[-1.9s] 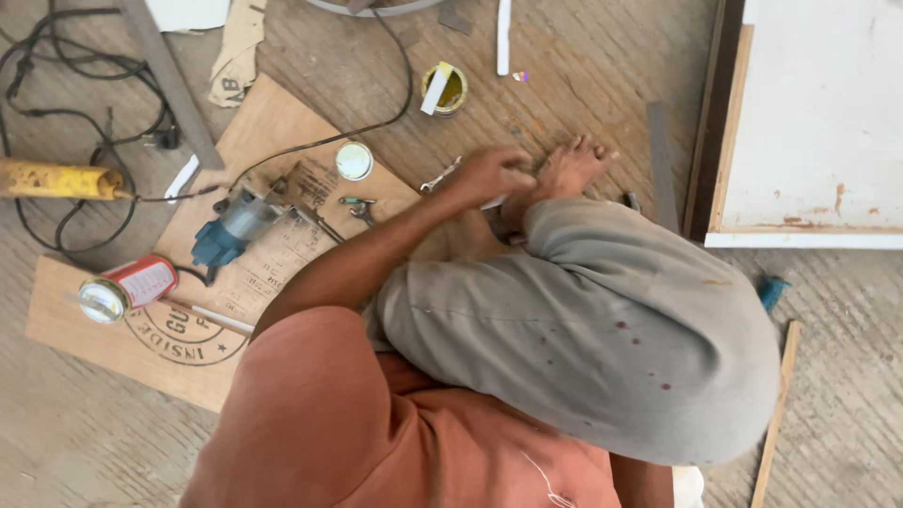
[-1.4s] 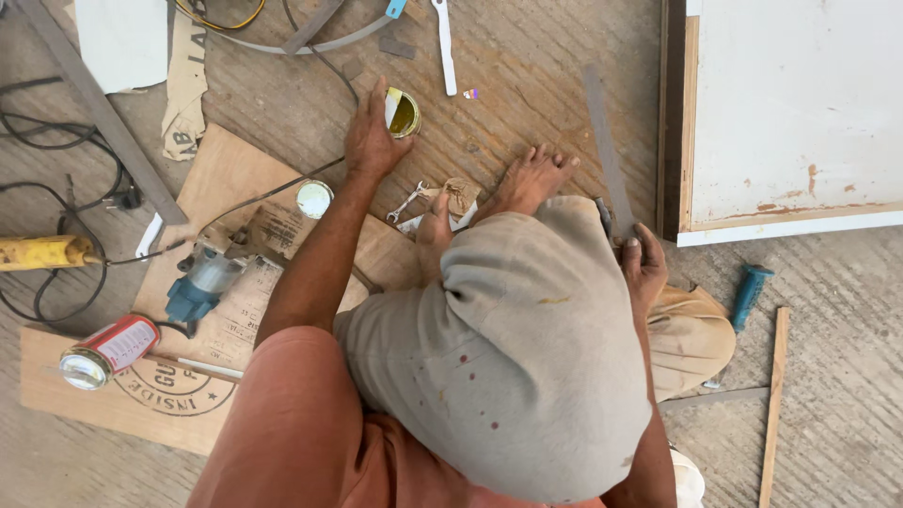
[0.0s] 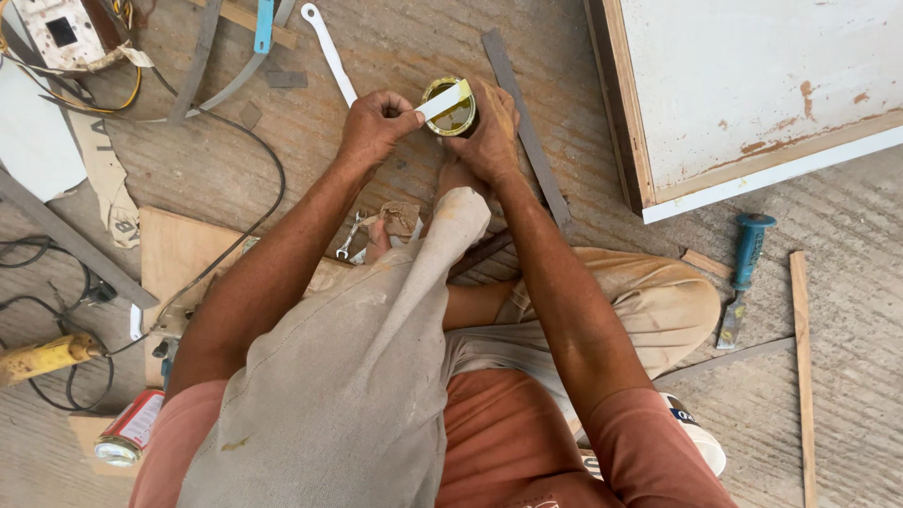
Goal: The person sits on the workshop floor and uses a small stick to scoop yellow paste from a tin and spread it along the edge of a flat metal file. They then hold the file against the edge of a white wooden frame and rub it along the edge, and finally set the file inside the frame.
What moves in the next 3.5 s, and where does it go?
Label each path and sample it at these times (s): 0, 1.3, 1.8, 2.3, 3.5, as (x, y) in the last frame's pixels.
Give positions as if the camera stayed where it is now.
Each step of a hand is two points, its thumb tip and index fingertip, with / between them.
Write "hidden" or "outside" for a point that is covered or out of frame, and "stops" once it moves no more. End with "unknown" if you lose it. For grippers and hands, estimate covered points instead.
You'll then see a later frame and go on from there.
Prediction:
small open tin of yellow paste: (450, 109) (440, 129) (440, 131) (440, 130) (438, 122)
small flat white spreader stick: (442, 102) (430, 127) (432, 141) (408, 126) (359, 151)
left hand: (438, 102)/(425, 104) (438, 119)/(436, 117) (442, 135)/(442, 129) (396, 107)/(389, 99) (346, 128)/(344, 121)
right hand: (430, 135)/(460, 51) (429, 147)/(440, 84) (431, 150)/(439, 87) (430, 149)/(438, 84) (435, 150)/(447, 82)

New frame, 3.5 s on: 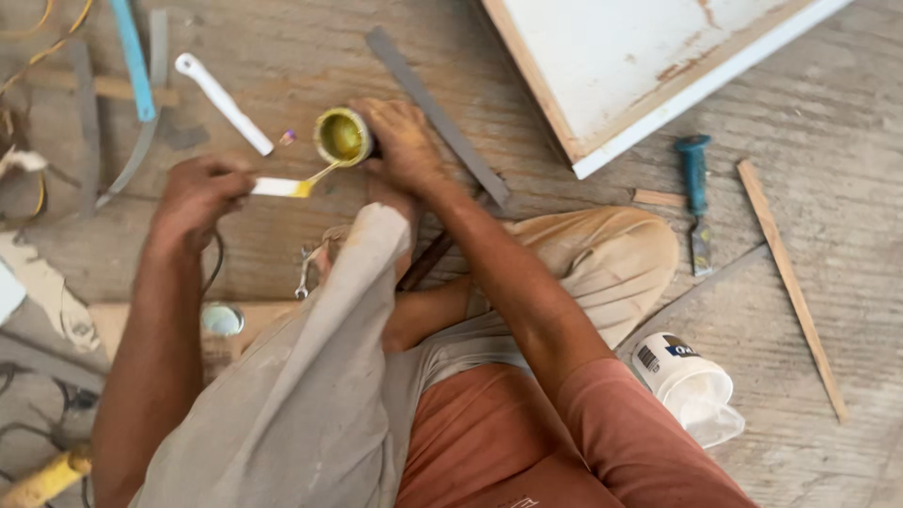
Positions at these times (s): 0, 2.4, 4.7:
small open tin of yellow paste: (344, 137) (374, 132) (374, 132)
left hand: (257, 169)/(254, 162) (436, 10)/outside (449, 17)/(454, 1)
right hand: (356, 164)/(343, 93) (781, 284)/(785, 305) (777, 275)/(778, 307)

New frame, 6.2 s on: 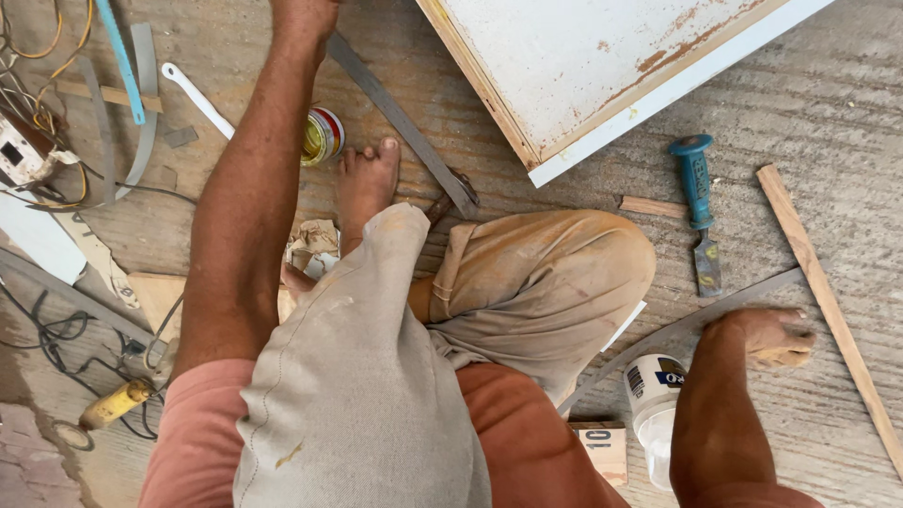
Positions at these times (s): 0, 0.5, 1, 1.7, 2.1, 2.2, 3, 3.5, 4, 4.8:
small flat white spreader stick: hidden (442, 51) (460, 77) (495, 139) (497, 144) (500, 146) (469, 102) (472, 110) (469, 78) (497, 141)
right hand: (822, 310)/(836, 338) (775, 318)/(824, 333) (825, 310)/(834, 332) stops

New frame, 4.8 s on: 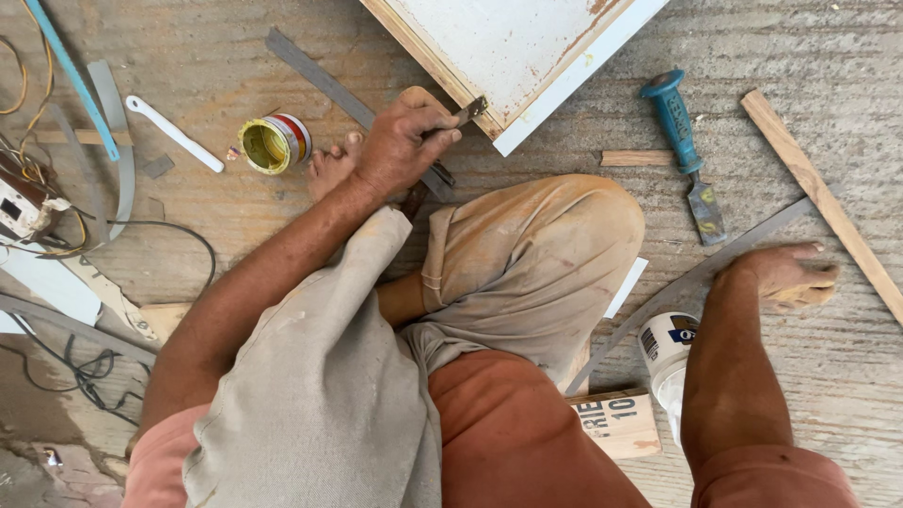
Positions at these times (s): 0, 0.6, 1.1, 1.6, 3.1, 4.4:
small flat white spreader stick: (467, 113) (443, 68) (462, 101) (303, 61) (278, 150) (136, 142)
left hand: (460, 134)/(455, 123) (429, 80)/(426, 81) (457, 120)/(457, 106) (288, 84)/(284, 61) (280, 143)/(269, 135) (217, 147)/(213, 137)
right hand: (846, 242)/(857, 257) (845, 242)/(860, 266) (820, 230)/(843, 259) (828, 225)/(847, 254) (798, 235)/(845, 261) (770, 221)/(819, 259)

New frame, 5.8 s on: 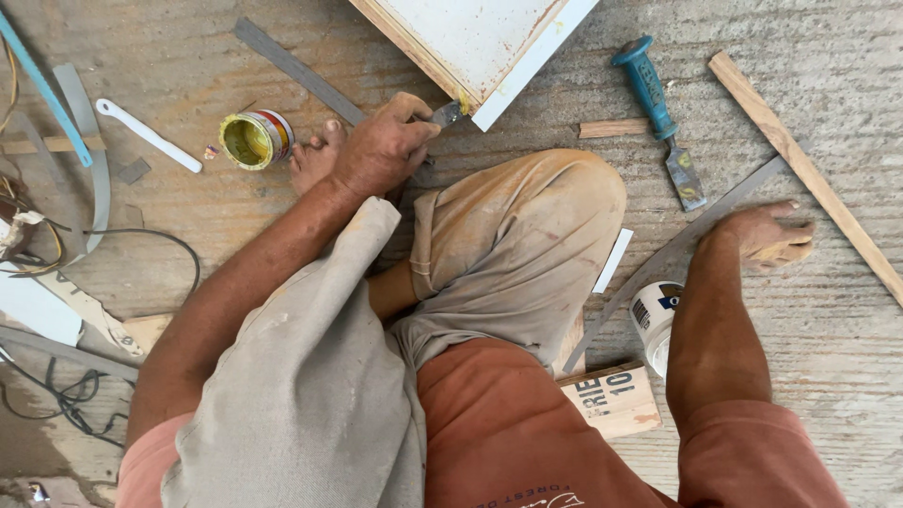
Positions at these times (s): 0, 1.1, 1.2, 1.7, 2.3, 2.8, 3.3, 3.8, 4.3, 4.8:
small flat white spreader stick: (447, 114) (404, 60) (393, 51) (391, 47) (406, 69) (440, 106) (457, 113) (438, 124) (452, 115) (462, 115)
left hand: (426, 141)/(429, 130) (400, 80)/(394, 71) (398, 75)/(391, 69) (388, 62)/(381, 56) (396, 66)/(392, 65) (446, 111)/(435, 107) (465, 119)/(452, 119) (446, 128)/(434, 127) (462, 117)/(448, 116) (469, 118)/(454, 118)

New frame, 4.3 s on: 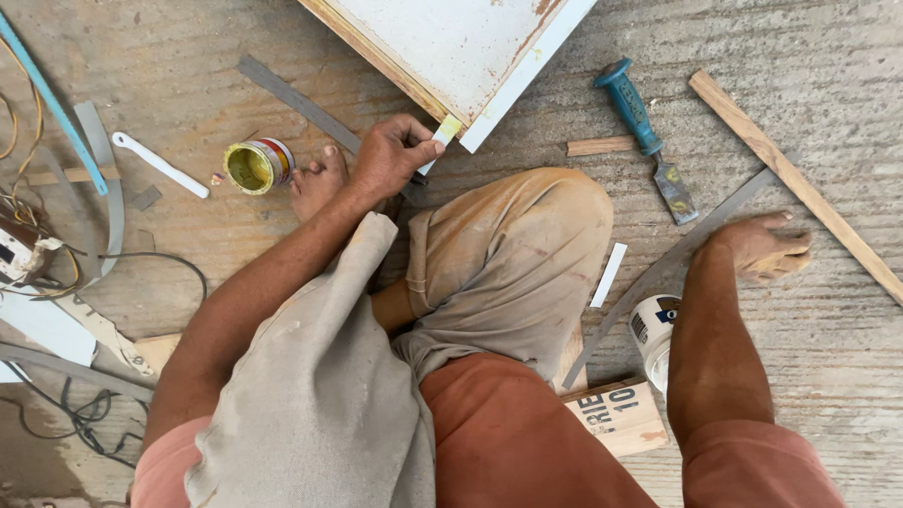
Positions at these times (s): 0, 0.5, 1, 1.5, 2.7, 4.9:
small flat white spreader stick: (442, 138) (451, 138) (439, 139) (431, 121) (431, 113) (240, 172)
left hand: (451, 140)/(438, 140) (458, 141)/(443, 141) (444, 147)/(433, 147) (436, 127)/(423, 128) (434, 118)/(419, 120) (238, 163)/(227, 168)
right hand: (810, 206)/(831, 229) (815, 204)/(837, 228) (812, 205)/(837, 226) (813, 206)/(835, 228) (813, 205)/(840, 228) (685, 145)/(713, 123)

